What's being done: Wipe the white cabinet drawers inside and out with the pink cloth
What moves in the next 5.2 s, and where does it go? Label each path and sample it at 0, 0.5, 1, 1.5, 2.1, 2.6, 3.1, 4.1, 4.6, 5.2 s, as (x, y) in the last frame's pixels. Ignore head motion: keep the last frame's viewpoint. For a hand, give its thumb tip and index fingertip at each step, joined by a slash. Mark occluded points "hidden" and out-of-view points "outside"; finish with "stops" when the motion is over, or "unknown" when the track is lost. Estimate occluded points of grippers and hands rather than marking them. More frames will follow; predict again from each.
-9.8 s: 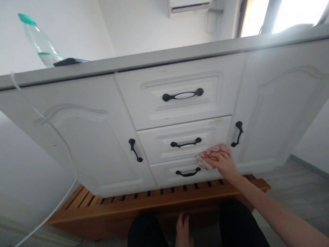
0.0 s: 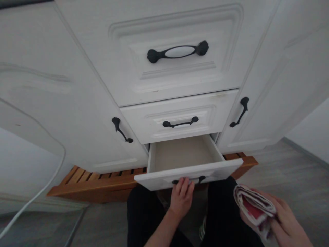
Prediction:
pink patterned cloth: (256, 209) (231, 178) (184, 145) (150, 149) (204, 150) (168, 180) (151, 163) (185, 164) (230, 170) (200, 200)
white drawer with black handle: (189, 178) (182, 150) stops
left hand: (187, 191)/(192, 185) (179, 164)/(184, 151) (180, 228)/(181, 207) unknown
right hand: (267, 214)/(253, 195) (238, 179)/(232, 165) (183, 147)/(180, 142) (146, 158)/(141, 156) (209, 152)/(201, 146) (175, 175)/(166, 172) (154, 164)/(145, 164) (188, 164)/(181, 164) (237, 173)/(232, 163) (201, 207)/(198, 192)

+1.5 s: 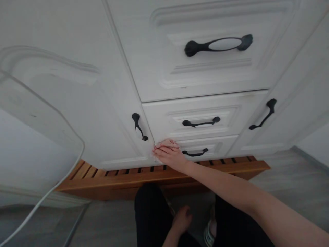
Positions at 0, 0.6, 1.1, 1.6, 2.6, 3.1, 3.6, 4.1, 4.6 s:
pink patterned cloth: (164, 148) (218, 151) (184, 180) (163, 161) (198, 164) (244, 173) (214, 202) (214, 201) (204, 215)
right hand: (161, 156)/(155, 154) (224, 154)/(216, 147) (191, 176)/(182, 172) (166, 163)/(157, 162) (200, 165)/(193, 164) (251, 176)/(246, 166) (218, 210)/(212, 194) (220, 200)/(222, 182) (213, 215)/(201, 202)

